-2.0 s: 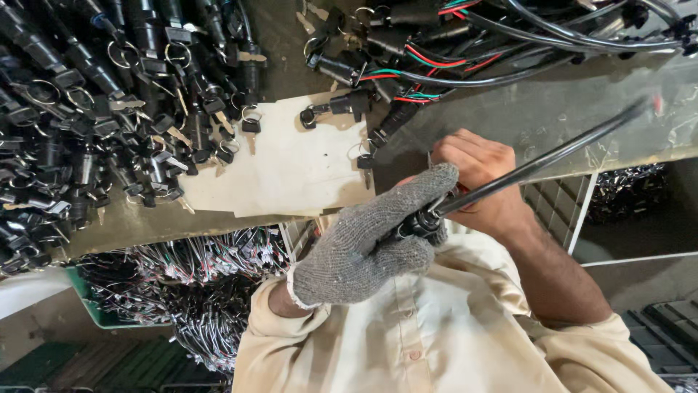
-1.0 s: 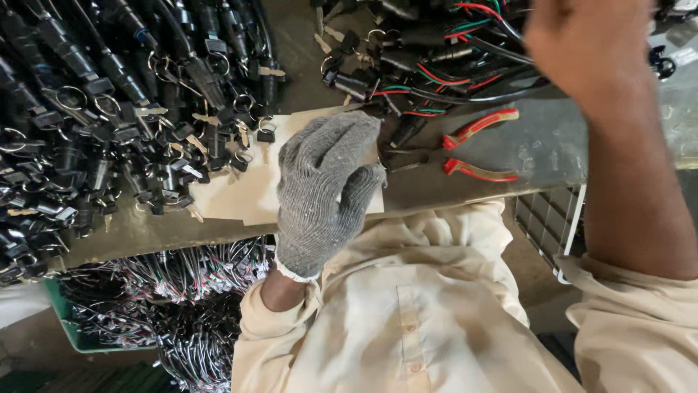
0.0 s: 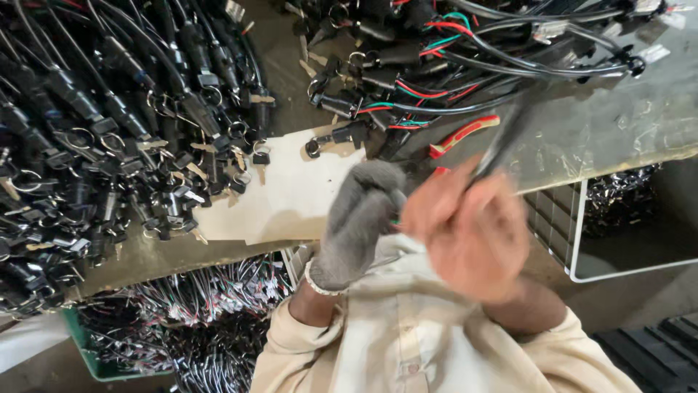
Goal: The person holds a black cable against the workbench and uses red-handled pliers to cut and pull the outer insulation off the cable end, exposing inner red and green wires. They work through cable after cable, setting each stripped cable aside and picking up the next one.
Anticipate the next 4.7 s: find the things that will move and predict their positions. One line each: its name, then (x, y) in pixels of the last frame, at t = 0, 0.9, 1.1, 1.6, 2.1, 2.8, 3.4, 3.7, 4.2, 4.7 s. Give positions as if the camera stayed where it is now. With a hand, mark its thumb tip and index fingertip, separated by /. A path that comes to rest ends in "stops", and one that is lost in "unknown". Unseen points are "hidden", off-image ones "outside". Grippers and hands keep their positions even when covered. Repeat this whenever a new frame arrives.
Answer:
black cable with key switch: (474, 177) (439, 247) (522, 277) (383, 137) (358, 222) (349, 215) (352, 192) (350, 187) (377, 149) (392, 133)
left hand: (383, 206)/(395, 187) (437, 272)/(441, 261) (484, 303)/(487, 293) (382, 195)/(393, 167) (396, 218)/(390, 200) (418, 216)/(386, 177) (418, 207)/(406, 169) (417, 222)/(428, 190) (416, 211)/(420, 197) (382, 199)/(387, 174)
right hand: (463, 206)/(436, 222) (446, 276)/(447, 243) (623, 301)/(630, 285) (413, 197)/(391, 150) (407, 206)/(413, 164) (437, 203)/(414, 176) (426, 210)/(422, 215) (421, 215)/(394, 208) (422, 219)/(402, 193) (426, 192)/(451, 142)

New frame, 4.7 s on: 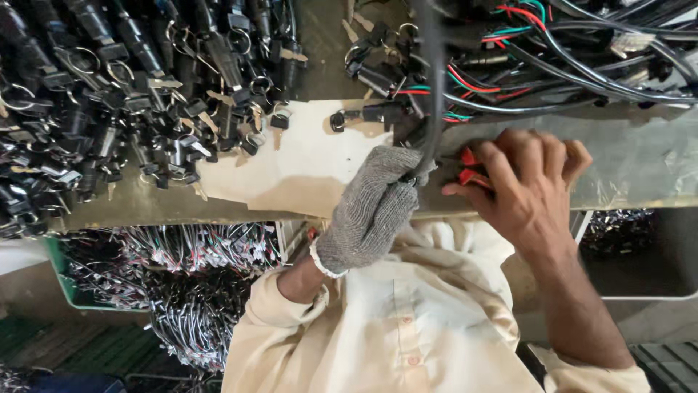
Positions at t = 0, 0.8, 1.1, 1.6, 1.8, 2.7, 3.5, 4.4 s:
red-handled pliers: (469, 166) (465, 197) (464, 200) (468, 208) (457, 211) (467, 163) (489, 165) (489, 165)
black cable with key switch: (433, 126) (501, 173) (472, 152) (495, 151) (499, 150) hidden hidden hidden
black cable with key switch: hidden hidden hidden hidden hidden hidden (480, 160) (463, 165)
left hand: (406, 193)/(417, 168) (425, 251)/(438, 193) (428, 224)/(424, 158) (405, 216)/(419, 168) (415, 214)/(424, 170) (338, 163)/(307, 108) (461, 195)/(453, 132) (450, 190)/(449, 135)
right hand: (445, 191)/(485, 145) (429, 189)/(462, 178) (445, 201)/(458, 174) (451, 207)/(470, 189) (438, 215)/(456, 191) (434, 180)/(473, 144) (531, 166)/(517, 156) (479, 194)/(464, 149)

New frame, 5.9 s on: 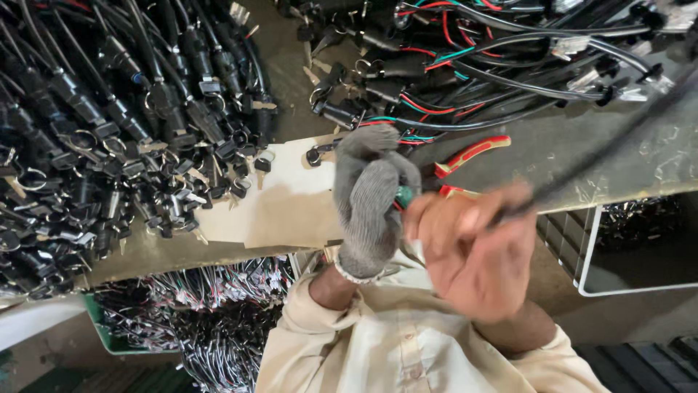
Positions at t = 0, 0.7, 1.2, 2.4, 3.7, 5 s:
black cable with key switch: (496, 218) (340, 186) (366, 195) (406, 117) (351, 185) (351, 181)
left hand: (393, 169)/(395, 139) (302, 185)/(331, 160) (232, 138)/(282, 141) (402, 169)/(416, 151) (411, 201)/(374, 152) (403, 208)/(391, 174)
right hand: (495, 242)/(464, 231) (399, 222)/(404, 200) (404, 207)/(408, 213) (638, 36)/(608, 6) (424, 206)/(428, 167) (411, 217)/(420, 175)

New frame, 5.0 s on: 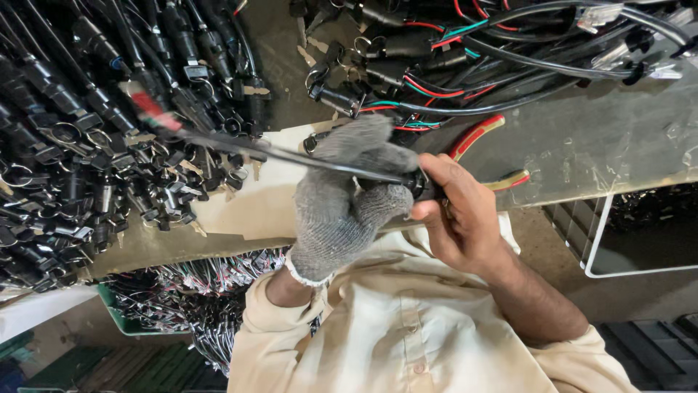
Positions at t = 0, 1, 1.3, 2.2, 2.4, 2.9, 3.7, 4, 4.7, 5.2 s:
red-handled pliers: (464, 164) (464, 164) (464, 164) (537, 167) (451, 181) (447, 179) (453, 199) (451, 193) (441, 178) (455, 163)
black cable with key switch: (349, 169) (349, 197) (326, 213) (450, 121) (477, 143) (466, 124) (488, 129) (486, 121) (463, 107) (265, 20)
black cable with key switch: (493, 21) (493, 21) (493, 21) (493, 21) (493, 21) (493, 21) (493, 21) (493, 21) (493, 21) (470, 16)
left hand: (405, 197)/(391, 162) (413, 206)/(420, 157) (402, 228)/(408, 211) (395, 208)/(411, 171) (405, 227)/(413, 175) (410, 240)/(398, 173) (400, 212)/(396, 168) (413, 213)/(400, 151) (401, 198)/(385, 139) (356, 126)/(314, 63)
right hand: (413, 206)/(423, 162) (416, 203)/(381, 186) (414, 236)/(380, 193) (477, 178)/(477, 149) (442, 187)/(443, 159) (435, 190)/(441, 162) (445, 196)/(451, 172) (425, 193)/(447, 174) (426, 187)/(442, 159) (483, 52)/(495, 24)

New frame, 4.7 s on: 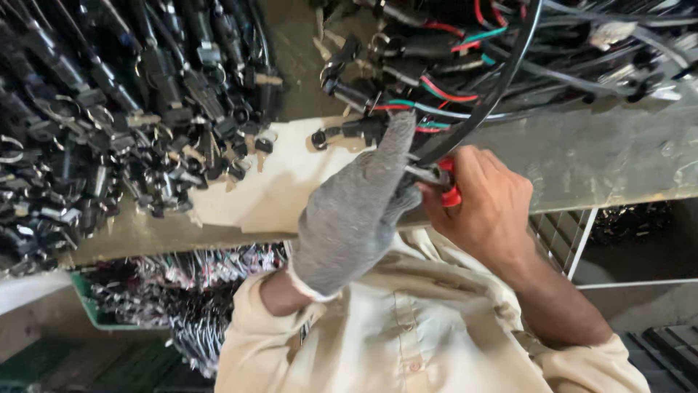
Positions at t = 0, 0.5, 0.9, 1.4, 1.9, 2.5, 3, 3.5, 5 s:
red-handled pliers: (447, 181) (465, 166) stops
black cable with key switch: (480, 112) (296, 15) stops
black cable with key switch: (510, 28) (490, 24) (474, 20) (475, 127) (393, 237) (417, 208) (523, 251) (429, 138) (356, 179)
left hand: (411, 198)/(403, 138) (372, 123)/(338, 56) (456, 114)/(452, 40) (420, 200)/(411, 160) (429, 190)/(449, 162) (388, 247)/(410, 213) (517, 279)/(507, 234) (416, 190)/(438, 181) (428, 205)/(420, 176)
right hand: (430, 189)/(449, 163) (501, 61)/(516, 34) (486, 77)/(503, 35) (510, 157)/(531, 140) (414, 273)/(396, 263) (457, 257)/(452, 203) outside (571, 189)/(556, 86) (424, 212)/(440, 166)

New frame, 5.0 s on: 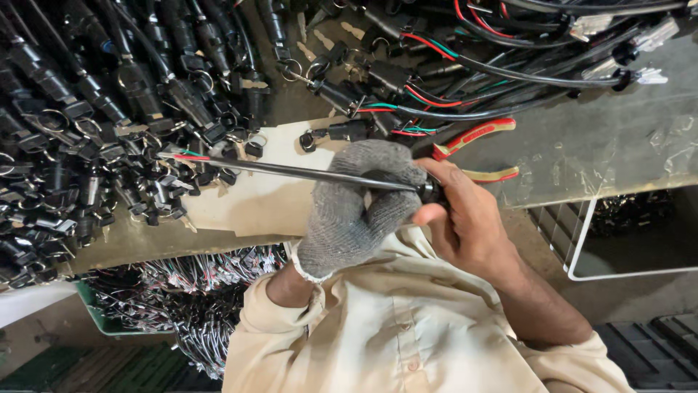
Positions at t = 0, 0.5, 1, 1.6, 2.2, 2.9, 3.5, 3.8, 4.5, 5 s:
red-handled pliers: (452, 157) (452, 157) (452, 157) (452, 157) (445, 162) (452, 190) (443, 193) (451, 198) (443, 209) (431, 176)
black cable with key switch: (344, 178) (341, 171) (344, 165) (331, 241) (373, 109) (487, 161) (439, 138) (462, 134) (505, 186) (419, 72)
left hand: (416, 201)/(407, 172) (407, 198)/(386, 139) (417, 206)/(408, 171) (410, 261)/(417, 241) (390, 182)/(394, 149) (433, 239)/(438, 192) (409, 224)/(390, 167) (401, 220)/(394, 169) (429, 263)/(438, 190) (349, 187)/(324, 129)
right hand: (413, 208)/(427, 162) (409, 209)/(418, 168) (423, 198)/(412, 196) (412, 256)/(383, 236) (422, 202)/(449, 151) (443, 194)/(444, 171) (428, 204)/(440, 168) (439, 199)/(454, 179) (416, 199)/(442, 183) (412, 190)/(437, 150)

